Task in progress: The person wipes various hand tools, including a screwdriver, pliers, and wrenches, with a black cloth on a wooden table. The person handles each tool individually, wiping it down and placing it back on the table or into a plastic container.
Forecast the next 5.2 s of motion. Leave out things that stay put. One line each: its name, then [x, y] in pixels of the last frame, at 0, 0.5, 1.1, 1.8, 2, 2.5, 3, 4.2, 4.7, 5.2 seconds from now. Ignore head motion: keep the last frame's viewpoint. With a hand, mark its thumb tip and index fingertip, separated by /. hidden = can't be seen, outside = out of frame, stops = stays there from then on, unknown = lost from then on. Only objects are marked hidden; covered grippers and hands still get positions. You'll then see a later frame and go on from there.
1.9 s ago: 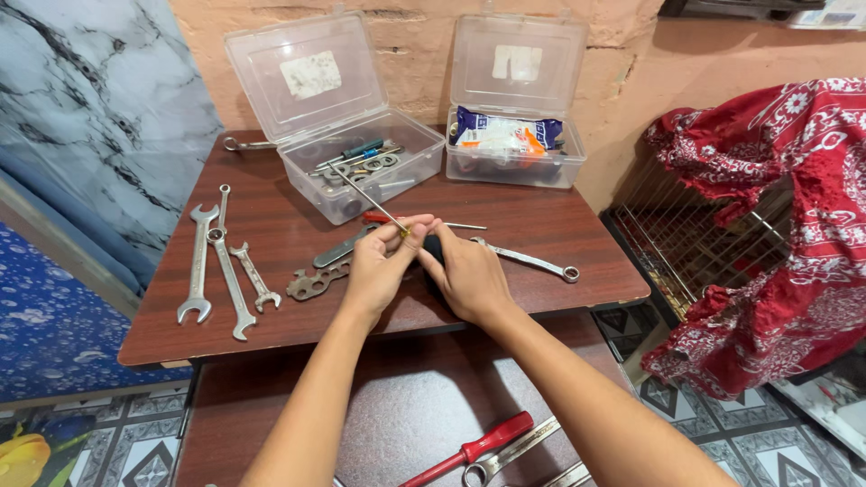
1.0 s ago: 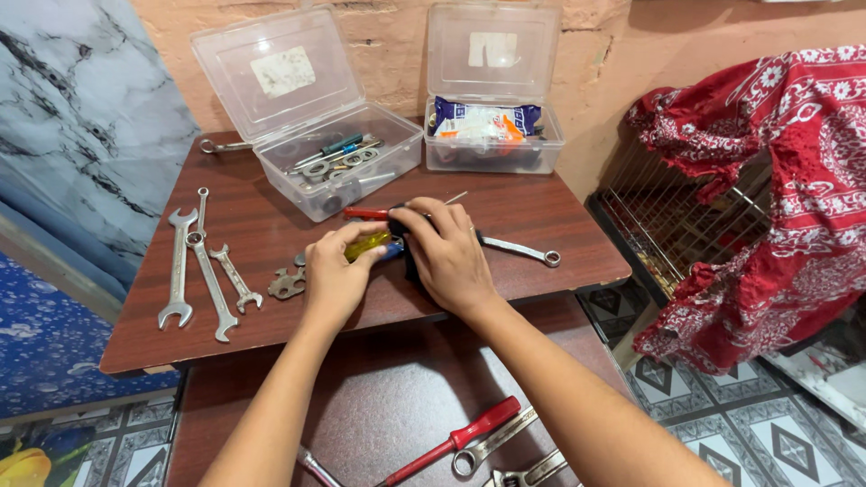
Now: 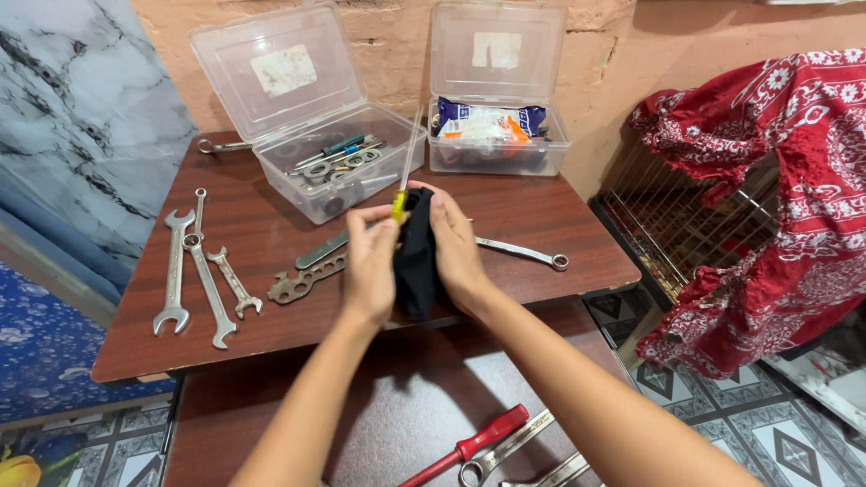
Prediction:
yellow-handled screwdriver: [403, 187] [408, 173] [365, 200] [349, 215] [366, 218] [384, 209] [369, 195] [361, 200] [364, 197] [372, 203]
black cloth: [415, 253] [436, 247] [429, 253] [449, 223] [419, 208] [460, 272] [421, 229] [403, 212] [406, 218] [417, 211]
left hand: [388, 221]/[390, 212] [360, 201]/[363, 175] [371, 189]/[361, 199] [365, 205]/[367, 210] [380, 213]/[380, 214] [415, 212]/[414, 212] [390, 185]/[391, 194] [383, 186]/[369, 204] [387, 195]/[382, 205] [380, 202]/[397, 191]
right hand: [435, 195]/[409, 187] [406, 195]/[405, 192] [392, 236]/[410, 210] [451, 185]/[444, 166] [425, 192]/[423, 146] [415, 225]/[427, 208] [424, 190]/[428, 208] [407, 209]/[416, 216] [410, 216]/[418, 222] [422, 208]/[432, 210]

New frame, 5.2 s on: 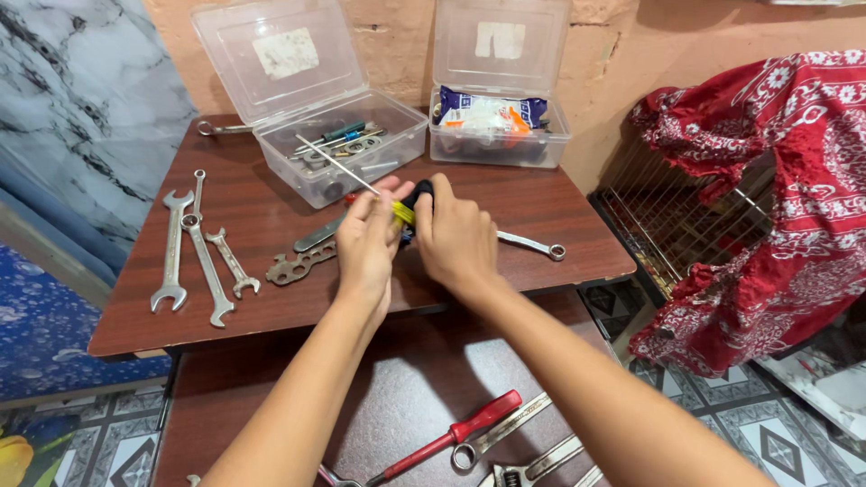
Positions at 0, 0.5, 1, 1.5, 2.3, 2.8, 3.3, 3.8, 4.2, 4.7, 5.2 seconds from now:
yellow-handled screwdriver: [375, 191] [394, 216] [393, 222] [386, 207] [394, 217] [405, 222] [392, 199] [388, 213] [395, 220] [334, 176] [373, 205]
black cloth: [418, 200] [443, 199] [431, 205] [488, 178] [441, 199] [453, 192] [424, 205] [415, 214] [421, 207] [451, 207] [437, 229]
left hand: [382, 190]/[399, 180] [376, 222]/[384, 209] [370, 223]/[382, 213] [377, 217]/[356, 203] [373, 217]/[382, 242] [406, 239]/[374, 226] [368, 210]/[372, 221] [368, 217]/[378, 235] [370, 218]/[384, 242] [330, 207]/[342, 207] [375, 209]/[371, 204]
right hand: [424, 197]/[433, 199] [442, 213]/[451, 178] [439, 226]/[428, 182] [488, 201]/[504, 156] [455, 212]/[442, 170] [468, 207]/[460, 169] [437, 225]/[433, 178] [440, 232]/[416, 186] [443, 225]/[423, 183] [474, 202]/[461, 180] [453, 203]/[445, 193]

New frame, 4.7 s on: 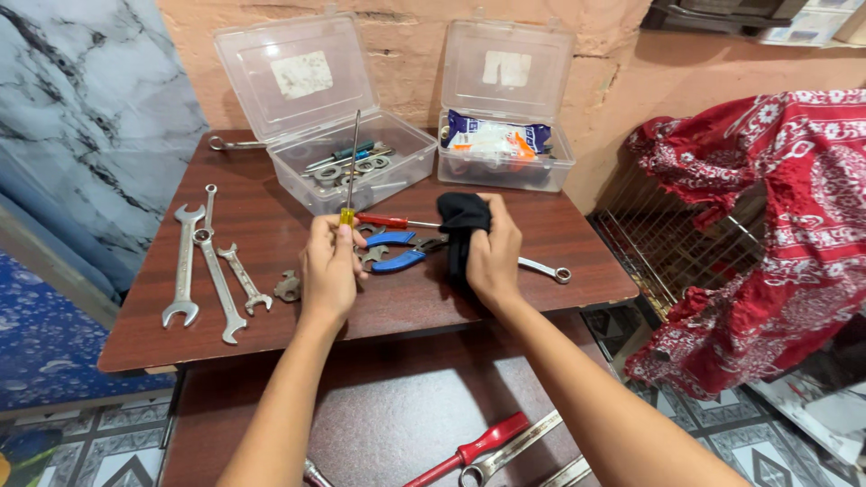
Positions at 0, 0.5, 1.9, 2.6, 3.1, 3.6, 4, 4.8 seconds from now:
yellow-handled screwdriver: [349, 196] [388, 227] [388, 213] [374, 222] [367, 215] [351, 214] [358, 212] [368, 201]
black cloth: [461, 230] [447, 251] [412, 259] [406, 259] [398, 266] [412, 254] [421, 228] [404, 227]
left hand: [344, 226]/[354, 226] [390, 231]/[385, 226] [380, 187]/[380, 186] [366, 198]/[361, 203] [371, 219]/[377, 205] [354, 213]/[359, 202] [360, 204]/[361, 198] [383, 195]/[375, 201]
right hand: [484, 225]/[472, 204] [464, 226]/[456, 216] [414, 258]/[408, 241] [413, 272]/[403, 231] [401, 294]/[393, 225] [421, 246]/[419, 255] [431, 195]/[428, 179] [400, 245]/[407, 201]

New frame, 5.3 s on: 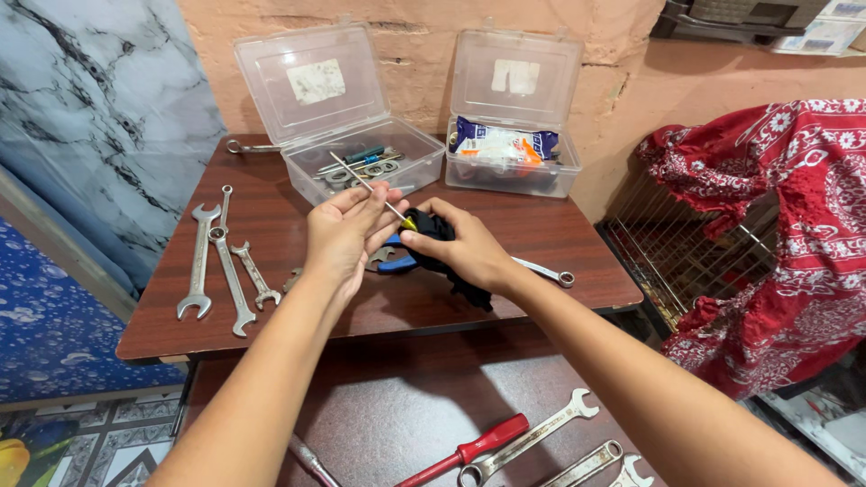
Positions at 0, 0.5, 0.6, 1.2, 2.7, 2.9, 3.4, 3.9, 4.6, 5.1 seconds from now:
yellow-handled screwdriver: [387, 204] [381, 195] [397, 203] [368, 214] hidden hidden [358, 170] stops
black cloth: [441, 252] [413, 223] [416, 237] [445, 233] [454, 219] [449, 222] [446, 231] [443, 234] [475, 264] [475, 264]
silver combination wrench: [528, 265] [528, 265] [528, 265] [528, 265] [528, 265] [528, 265] [528, 265] [528, 265] [524, 222] [522, 198]
left hand: [378, 190]/[385, 189] [387, 192]/[384, 192] [410, 205]/[403, 191] [369, 206]/[374, 190] [367, 165]/[388, 157] [370, 172]/[389, 166] [369, 249]/[387, 236] [380, 266]/[364, 239] stops
right hand: [407, 240]/[417, 231] [407, 231]/[412, 203] [411, 232]/[417, 206] [435, 241]/[439, 211] [445, 240]/[447, 215] [445, 238]/[446, 215] [453, 235]/[443, 217] [447, 239]/[448, 223] [525, 247]/[530, 229] [540, 208]/[547, 209]

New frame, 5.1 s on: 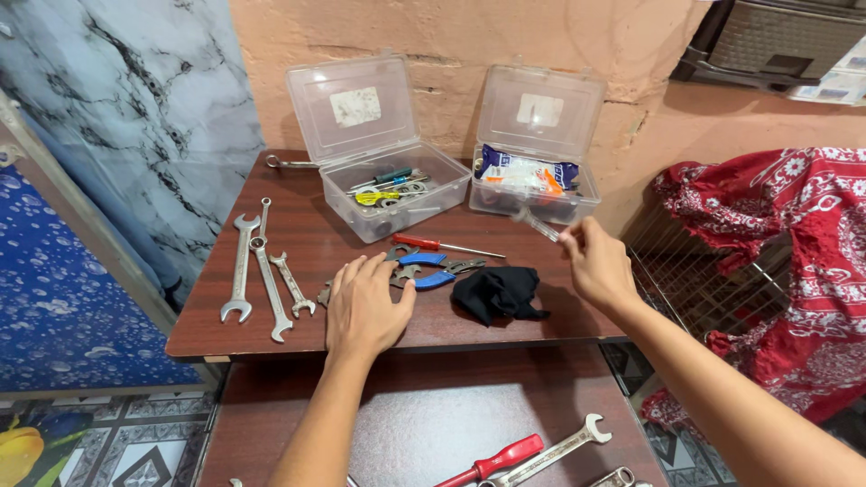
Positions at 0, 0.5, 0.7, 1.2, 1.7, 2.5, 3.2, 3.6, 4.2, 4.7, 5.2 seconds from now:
black cloth: [498, 294] [498, 294] [498, 294] [502, 273] [433, 250] [445, 238] [421, 230] [446, 237] [479, 288] [505, 227] [486, 253]
silver combination wrench: [543, 227] [395, 251] [374, 247] [445, 277] [441, 244] [420, 257] [408, 226] [441, 232] [428, 274] [431, 258] [434, 258]
left hand: [408, 282]/[390, 262] [405, 272]/[405, 286] [379, 256]/[395, 263] [422, 276]/[418, 284] [402, 262]/[411, 245] [408, 253]/[414, 262] [398, 246]/[407, 254] [406, 252]/[414, 262] [399, 247]/[405, 247] [400, 248]/[398, 253] [400, 253]/[397, 256]
right hand: [559, 237]/[566, 239] [410, 275]/[416, 260] [427, 279]/[427, 258] [495, 279]/[502, 253] [424, 275]/[422, 250] [441, 261]/[435, 235] [414, 234]/[411, 239] [433, 224]/[441, 227] [454, 302]/[456, 296] [509, 234]/[514, 224] [496, 264]/[483, 239]

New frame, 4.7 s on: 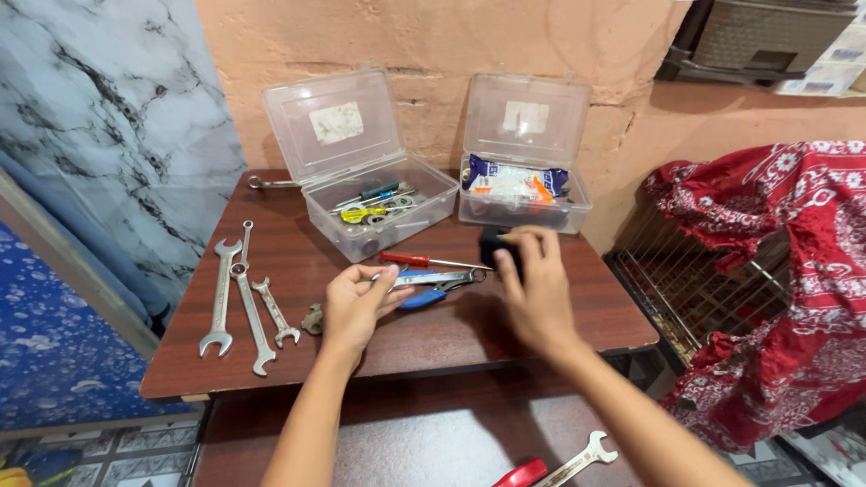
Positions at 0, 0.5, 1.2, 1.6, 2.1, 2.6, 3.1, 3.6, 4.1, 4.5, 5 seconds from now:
black cloth: [497, 248] [477, 273] [471, 262] [472, 286] [485, 299] [487, 290] [416, 296] [506, 322] [486, 314] [539, 297] [496, 323]
silver combination wrench: [422, 279] [425, 277] [418, 279] [421, 288] [433, 294] [438, 295] [405, 291] [447, 303] [442, 307] stops
left hand: [390, 268]/[390, 274] [391, 273]/[389, 276] [390, 274]/[388, 276] [396, 283]/[394, 282] [407, 276]/[409, 274] [404, 285]/[411, 276] [397, 279]/[405, 276] [404, 283]/[410, 282] stops
right hand: [502, 251]/[507, 240] [491, 281]/[476, 256] [483, 274]/[472, 248] [477, 289]/[470, 267] [485, 312]/[481, 287] [481, 300]/[490, 280] [426, 314]/[418, 287] [520, 336]/[502, 313] [507, 327]/[481, 303] [535, 305]/[532, 286] [487, 336]/[491, 312]

